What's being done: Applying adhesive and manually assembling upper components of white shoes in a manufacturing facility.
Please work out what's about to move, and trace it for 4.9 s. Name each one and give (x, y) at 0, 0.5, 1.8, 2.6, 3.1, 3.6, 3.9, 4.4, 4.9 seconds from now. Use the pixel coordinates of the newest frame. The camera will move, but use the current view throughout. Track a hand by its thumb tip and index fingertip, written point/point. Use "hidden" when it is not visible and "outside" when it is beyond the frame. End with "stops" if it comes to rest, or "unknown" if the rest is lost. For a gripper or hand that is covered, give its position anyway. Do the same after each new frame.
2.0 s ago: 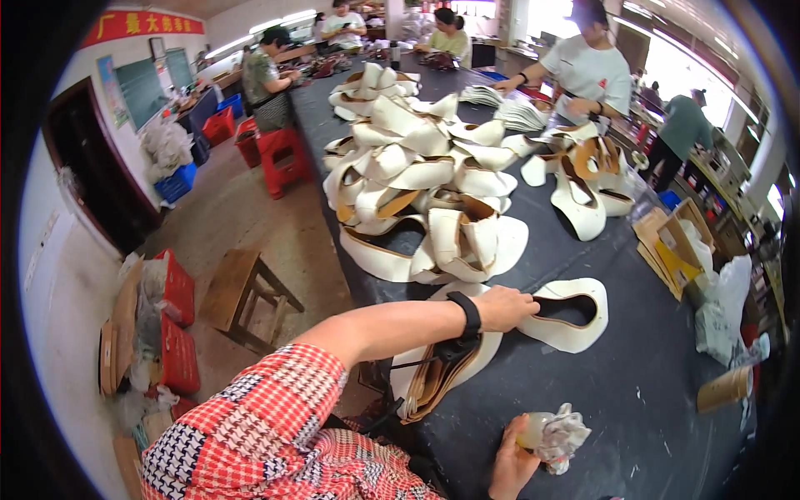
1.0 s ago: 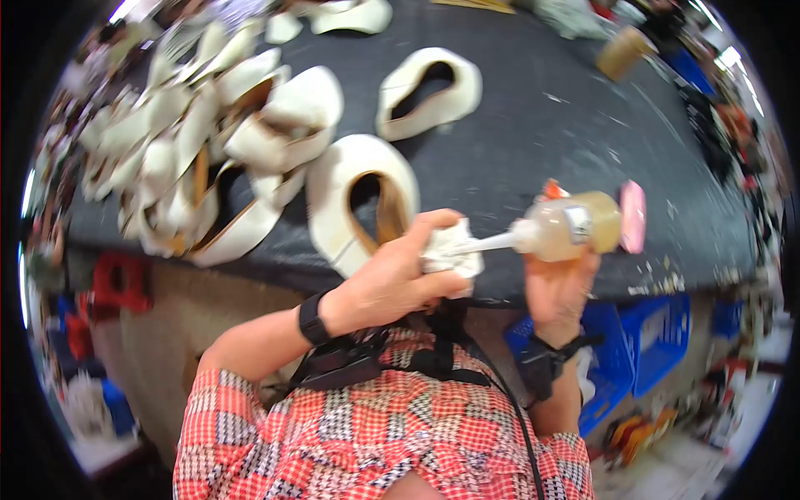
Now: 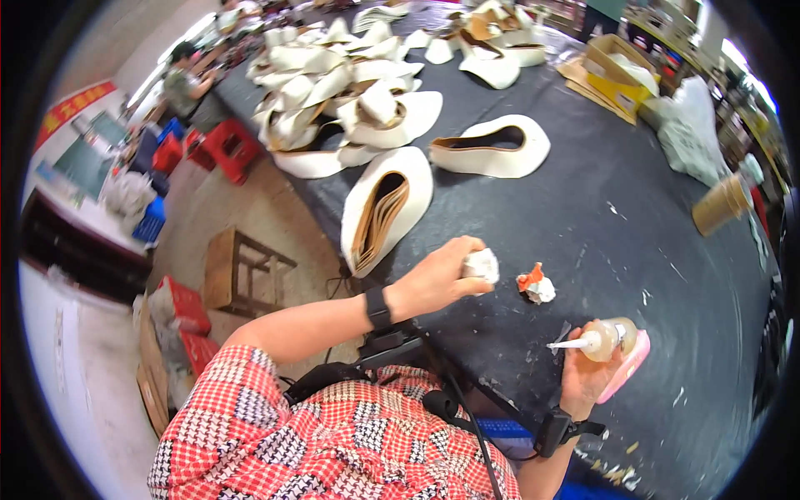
glue squeeze bottle: (606, 339) (626, 317) (627, 314) (652, 375) (645, 366) (621, 426) (628, 455) (666, 389) (644, 339)
crumpled white tissue: (481, 266) (505, 348) (503, 332) stops
left hand: (484, 288)/(480, 251) (539, 321)/(538, 322) (484, 322)/(479, 310) (447, 298)/(441, 304) (407, 292)/(406, 295) (395, 315)/(398, 313) (388, 327)/(423, 320) (407, 332)/(408, 326) (392, 275)/(399, 268)
right hand: (621, 345)/(611, 324) (643, 327)/(631, 297) (640, 317)/(630, 297) (663, 385)/(657, 356) (658, 377)/(649, 351) (632, 444)/(633, 415) (633, 471)/(642, 440) (679, 398)/(674, 369) (659, 347)/(653, 319)

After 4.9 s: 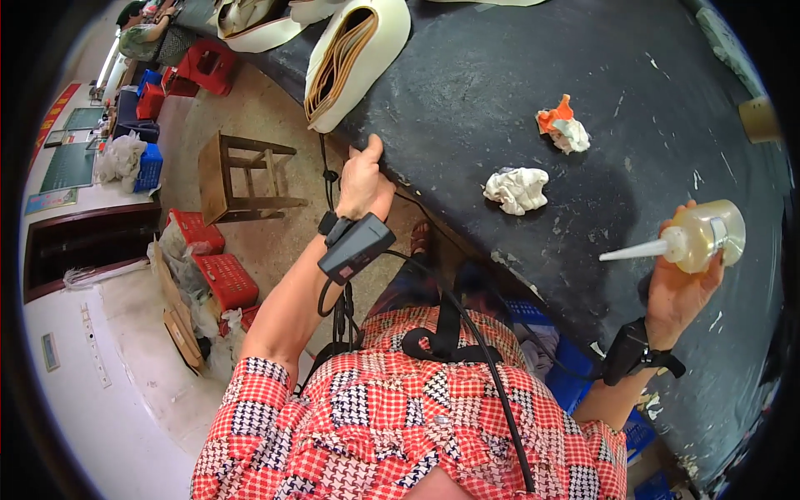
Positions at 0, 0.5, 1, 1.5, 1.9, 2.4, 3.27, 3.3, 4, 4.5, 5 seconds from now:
glue squeeze bottle: (700, 237) (710, 247) (730, 317) (740, 321) (735, 315) (687, 356) (741, 320) (738, 309) (750, 202) (734, 197) (722, 188)
orange and white crumpled wad: (562, 126) (562, 126) (571, 124) (646, 192) stops
single white shoe upper: outside outside outside outside outside outside (496, 148) (500, 150) (463, 160) (451, 162) (462, 159)
left hand: (373, 127)/(385, 120) (498, 215)/(508, 134) (576, 161)/(566, 102) (555, 104)/(547, 70) outside outside (510, 113)/(541, 96) (515, 115)/(542, 105) (441, 123)/(465, 136) (419, 139)/(460, 137) (441, 152)/(478, 137)
right hand: (719, 255)/(709, 213) (725, 263)/(716, 226) (737, 339)/(738, 298) (750, 349)/(748, 291) (749, 356)/(737, 277) (677, 443)/(712, 306) (738, 373)/(745, 258) (740, 372)/(746, 258) (771, 277)/(740, 142) (757, 235)/(735, 168) (742, 199)/(719, 157)

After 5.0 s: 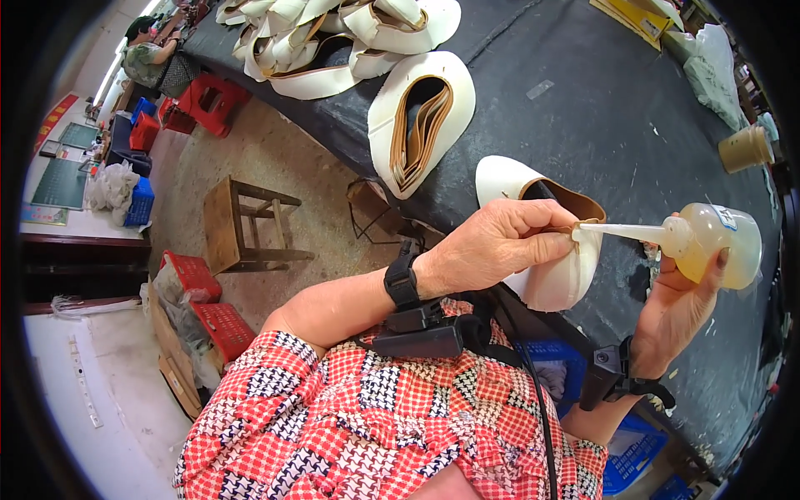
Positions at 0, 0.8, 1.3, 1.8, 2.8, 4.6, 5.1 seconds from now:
glue squeeze bottle: (710, 246) (708, 244) (701, 236) (704, 236) (701, 230) (705, 271) (701, 273)
single white shoe upper: (546, 237) (554, 237) (556, 233) (558, 229) (558, 226) (613, 59) (533, 53)
left hand: (568, 245)/(583, 232) (578, 244)/(588, 230) (579, 236)/(589, 225) (578, 238)/(589, 227) (575, 235)/(588, 224) (627, 63)/(647, 61) (379, 100)/(417, 79)
right hand: (722, 254)/(708, 223) (719, 249)/(706, 223) (714, 242)/(701, 217) (715, 241)/(703, 219) (713, 237)/(699, 214) (710, 290)/(704, 259) (716, 297)/(702, 260)

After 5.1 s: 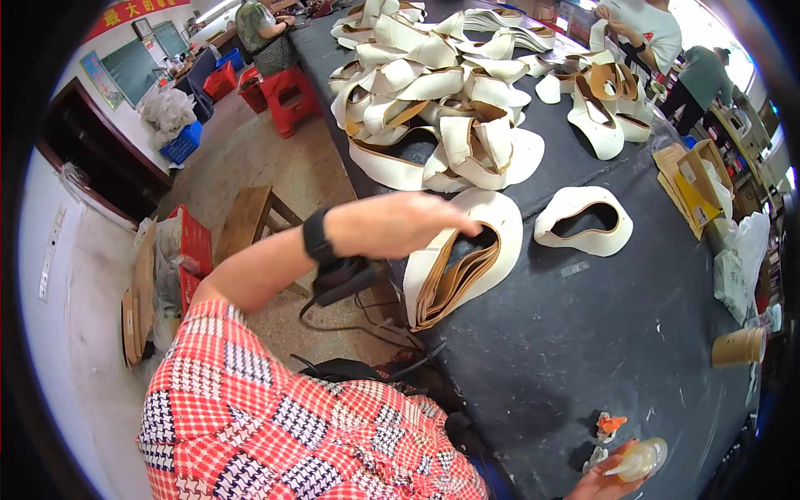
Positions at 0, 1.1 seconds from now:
glue squeeze bottle: (640, 460) outside
nested stack of white shoe uppers: (462, 260) (469, 335)
left hand: (433, 236)/(473, 232) (429, 389)/(465, 355)
right hand: (645, 481)/(645, 451) outside

